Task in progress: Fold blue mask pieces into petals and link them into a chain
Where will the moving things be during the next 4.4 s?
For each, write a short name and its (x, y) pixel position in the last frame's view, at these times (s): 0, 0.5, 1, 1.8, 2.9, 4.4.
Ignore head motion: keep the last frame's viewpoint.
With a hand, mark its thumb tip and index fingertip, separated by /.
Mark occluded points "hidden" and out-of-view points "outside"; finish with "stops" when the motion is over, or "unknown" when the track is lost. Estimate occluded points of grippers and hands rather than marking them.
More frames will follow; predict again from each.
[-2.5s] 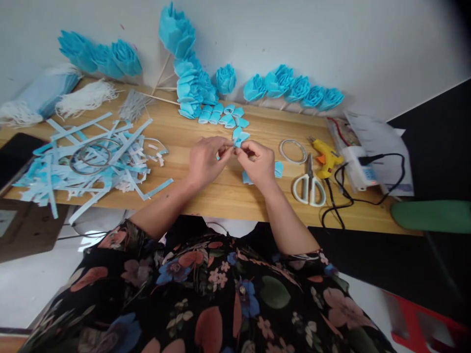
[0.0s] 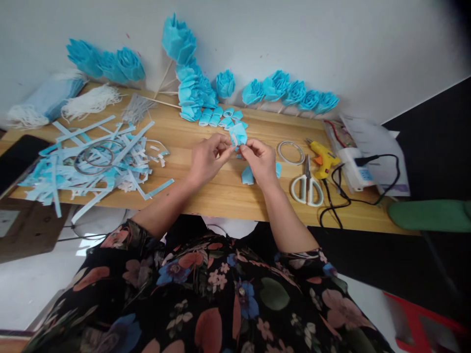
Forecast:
blue folded petal chain: (238, 135) (236, 137) (236, 137) (239, 137) (226, 139) (230, 145)
left hand: (232, 148)/(229, 147) (227, 145)/(227, 147) (224, 141)/(222, 144) (143, 123)/(144, 132) (217, 140)/(215, 148) (227, 150)/(221, 153)
right hand: (240, 145)/(241, 155) (237, 147)/(238, 155) (238, 147)/(238, 154) (240, 142)/(240, 150) (237, 146)/(229, 138) (243, 139)/(237, 135)

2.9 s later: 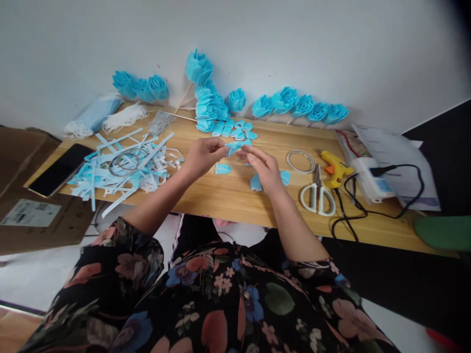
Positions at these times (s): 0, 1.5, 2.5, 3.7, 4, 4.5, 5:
blue folded petal chain: (236, 148) (240, 153) (239, 157) (241, 161) (240, 161) (241, 163) (243, 160)
left hand: (228, 149)/(226, 156) (237, 158)/(232, 160) (232, 160)/(227, 163) (230, 163)/(228, 166) (231, 163)/(228, 165) (233, 164)/(230, 168) (234, 159)/(230, 162)

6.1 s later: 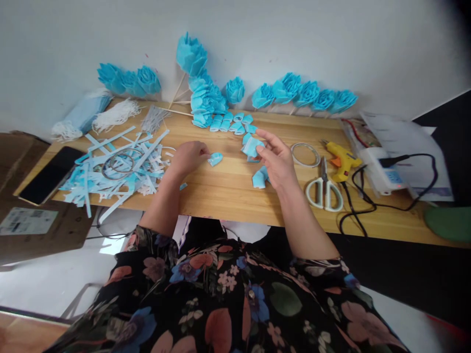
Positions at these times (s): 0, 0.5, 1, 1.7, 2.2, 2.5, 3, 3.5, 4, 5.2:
blue folded petal chain: (252, 147) (247, 156) (236, 166) (235, 166) (236, 164) (237, 163) (237, 163) (234, 155) (240, 158) (240, 156)
small blue mask petal piece: (216, 159) (229, 154) (229, 152) (232, 152) (234, 154) (235, 155) (237, 153) (234, 149) (239, 152) hidden
left hand: (206, 157)/(206, 158) (219, 150)/(219, 151) (221, 151)/(228, 149) (223, 153)/(230, 150) (227, 154)/(235, 152) (230, 154)/(237, 153) (236, 159)/(239, 146) (230, 150)/(233, 139) (238, 156)/(239, 142) (234, 156)/(229, 160)
right hand: (255, 146)/(254, 130) (249, 157)/(242, 142) (237, 166)/(235, 141) (237, 166)/(234, 141) (238, 164)/(235, 141) (240, 163)/(235, 141) (240, 162)/(236, 141) (251, 145)/(247, 134) (243, 156)/(241, 137) (249, 148)/(244, 138)

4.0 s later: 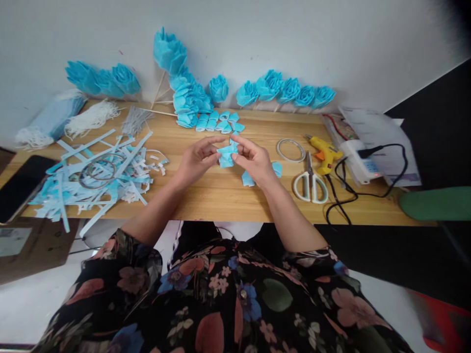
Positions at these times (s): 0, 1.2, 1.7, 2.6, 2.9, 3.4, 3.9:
left hand: (225, 156)/(225, 141) (222, 156)/(216, 160) stops
right hand: (230, 155)/(227, 136) (236, 147)/(231, 136) (230, 154)/(227, 139) stops

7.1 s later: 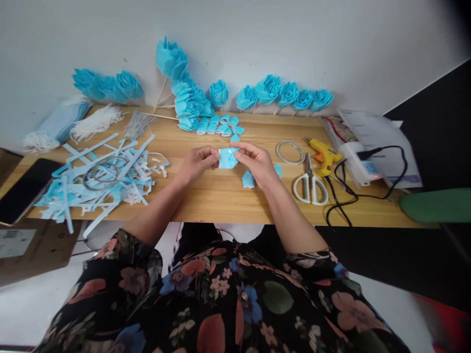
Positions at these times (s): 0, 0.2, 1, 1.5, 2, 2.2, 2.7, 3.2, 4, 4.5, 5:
right hand: (233, 153)/(229, 146) (233, 153)/(228, 145) (229, 162)/(223, 147) (227, 163)/(223, 146) (229, 161)/(225, 145) (237, 151)/(231, 140) (233, 155)/(229, 142) (238, 148)/(233, 143) (234, 153)/(224, 156) (232, 154)/(224, 159) (236, 152)/(226, 161)

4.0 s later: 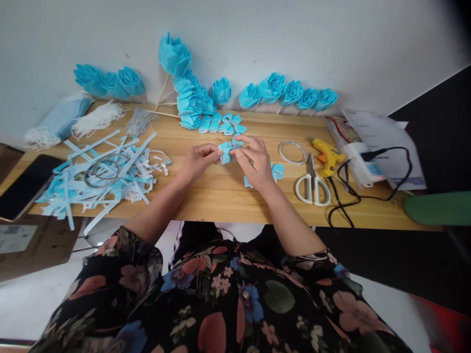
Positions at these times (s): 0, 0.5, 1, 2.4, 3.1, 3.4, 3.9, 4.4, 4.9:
left hand: (226, 152)/(220, 159) (228, 153)/(223, 155) (229, 154)/(225, 156) (224, 150)/(222, 149) (227, 153)/(222, 158) stops
right hand: (237, 152)/(227, 155) (235, 153)/(226, 158) (239, 151)/(228, 160) (232, 154)/(234, 132) (232, 156)/(232, 135) (241, 146)/(237, 134) (239, 149)/(236, 136) (232, 154)/(230, 138) (236, 154)/(232, 138)

